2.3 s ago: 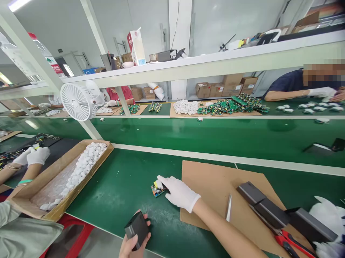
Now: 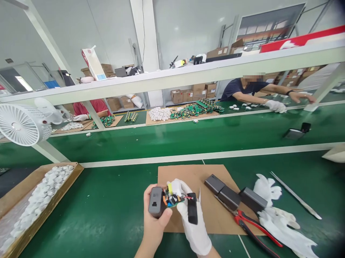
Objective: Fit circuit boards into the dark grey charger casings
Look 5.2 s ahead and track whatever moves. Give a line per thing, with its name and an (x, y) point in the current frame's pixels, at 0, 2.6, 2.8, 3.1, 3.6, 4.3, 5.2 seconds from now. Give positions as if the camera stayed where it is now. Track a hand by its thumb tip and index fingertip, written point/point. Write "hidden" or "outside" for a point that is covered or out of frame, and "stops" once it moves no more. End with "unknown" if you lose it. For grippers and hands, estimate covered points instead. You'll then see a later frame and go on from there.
dark grey charger casing: (156, 201) (175, 179) (175, 180) (175, 180) (175, 181) (175, 178) (184, 169)
circuit board with black plug cap: (172, 196) (190, 183) (190, 183) (190, 184) (190, 186) (190, 183) (183, 169)
left hand: (169, 204)/(155, 187) (181, 185)/(173, 156) (182, 187)/(175, 157) (181, 187)/(175, 158) (183, 186)/(174, 160) (183, 183)/(175, 157) (191, 178)/(185, 154)
right hand: (178, 200)/(177, 181) (188, 181)/(186, 162) (188, 194)/(190, 165) (187, 200)/(194, 165) (188, 197)/(195, 167) (196, 194)/(193, 167) (201, 163)/(198, 143)

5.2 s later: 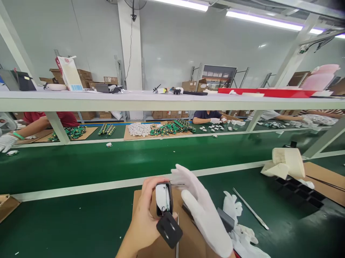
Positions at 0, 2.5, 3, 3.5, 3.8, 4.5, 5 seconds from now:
dark grey charger casing: (164, 199) hidden (205, 240) (217, 212) (219, 214) (155, 232) (164, 247)
circuit board with black plug cap: (163, 199) hidden (209, 239) (206, 192) (205, 193) (158, 231) (174, 252)
right hand: (181, 192)/(179, 169) (224, 246)/(190, 213) (230, 236)/(196, 208) outside/(191, 243) outside/(191, 252) (228, 253)/(219, 244) outside

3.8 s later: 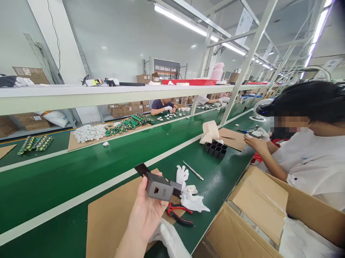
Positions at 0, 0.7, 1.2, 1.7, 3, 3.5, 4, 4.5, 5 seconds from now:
dark grey charger casing: (160, 188) (113, 234) (126, 242) (123, 252) outside outside (143, 237) (141, 236) (138, 247)
circuit board with black plug cap: (148, 176) (117, 231) (138, 239) (133, 247) (135, 255) outside (149, 238) (149, 235) (145, 246)
red and black needle-nose pliers: (170, 209) (170, 213) (172, 212) (173, 246) outside outside (177, 236) (176, 236) (174, 244)
left hand: (149, 176)/(158, 172) (116, 231)/(106, 209) (125, 248)/(129, 219) outside/(131, 231) outside/(134, 239) outside/(137, 248) (133, 245)/(147, 224) (131, 244)/(151, 221) (133, 239)/(147, 230)
right hand: (164, 226)/(148, 230) (175, 212)/(170, 209) (175, 224)/(176, 222) (173, 256)/outside outside outside (177, 245)/(181, 240) (177, 239)/(183, 236) (170, 253)/(172, 246)

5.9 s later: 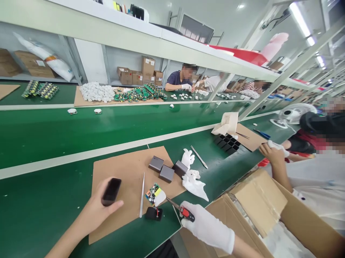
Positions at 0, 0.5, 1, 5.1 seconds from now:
left hand: (120, 195)/(117, 182) (130, 199)/(131, 193) (149, 196)/(146, 200) outside
right hand: (187, 221)/(187, 219) (183, 223)/(182, 221) (184, 221)/(179, 211) unknown

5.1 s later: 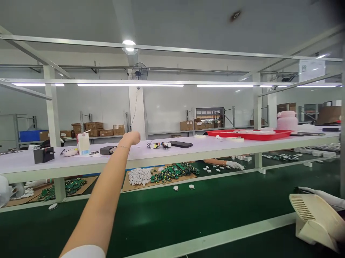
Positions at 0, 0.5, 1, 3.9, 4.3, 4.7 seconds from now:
left hand: (143, 139)/(140, 138) (149, 139)/(146, 137) outside outside outside outside

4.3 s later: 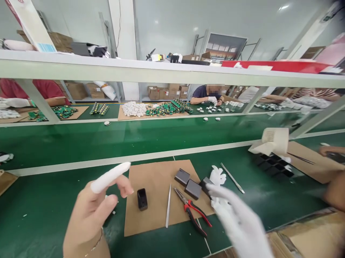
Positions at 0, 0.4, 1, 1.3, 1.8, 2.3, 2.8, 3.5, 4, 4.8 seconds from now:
dark grey charger casing: (142, 199) (143, 201) (149, 182) (149, 181) (148, 181) (150, 182) (151, 177) (152, 178) (154, 175) (154, 171)
circuit board with black plug cap: (5, 158) (5, 158) (5, 158) (5, 158) (5, 158) (5, 158) (5, 158) (5, 158) (89, 147) (104, 137)
left hand: (116, 190)/(127, 169) (144, 207)/(142, 181) (151, 189)/(140, 168) (148, 188)/(141, 167) (145, 187)/(147, 169) (148, 190)/(148, 172) (147, 187)/(150, 178) (100, 171)/(100, 166) (86, 147)/(75, 149) (96, 137)/(95, 139)
right hand: (215, 205)/(209, 190) (193, 216)/(199, 202) (176, 185)/(173, 176) (156, 176)/(151, 171) (155, 181)/(152, 171) (151, 185)/(149, 174) (153, 181)/(151, 181) (151, 184)/(152, 182) (151, 180)/(150, 175) (152, 177)/(150, 174)

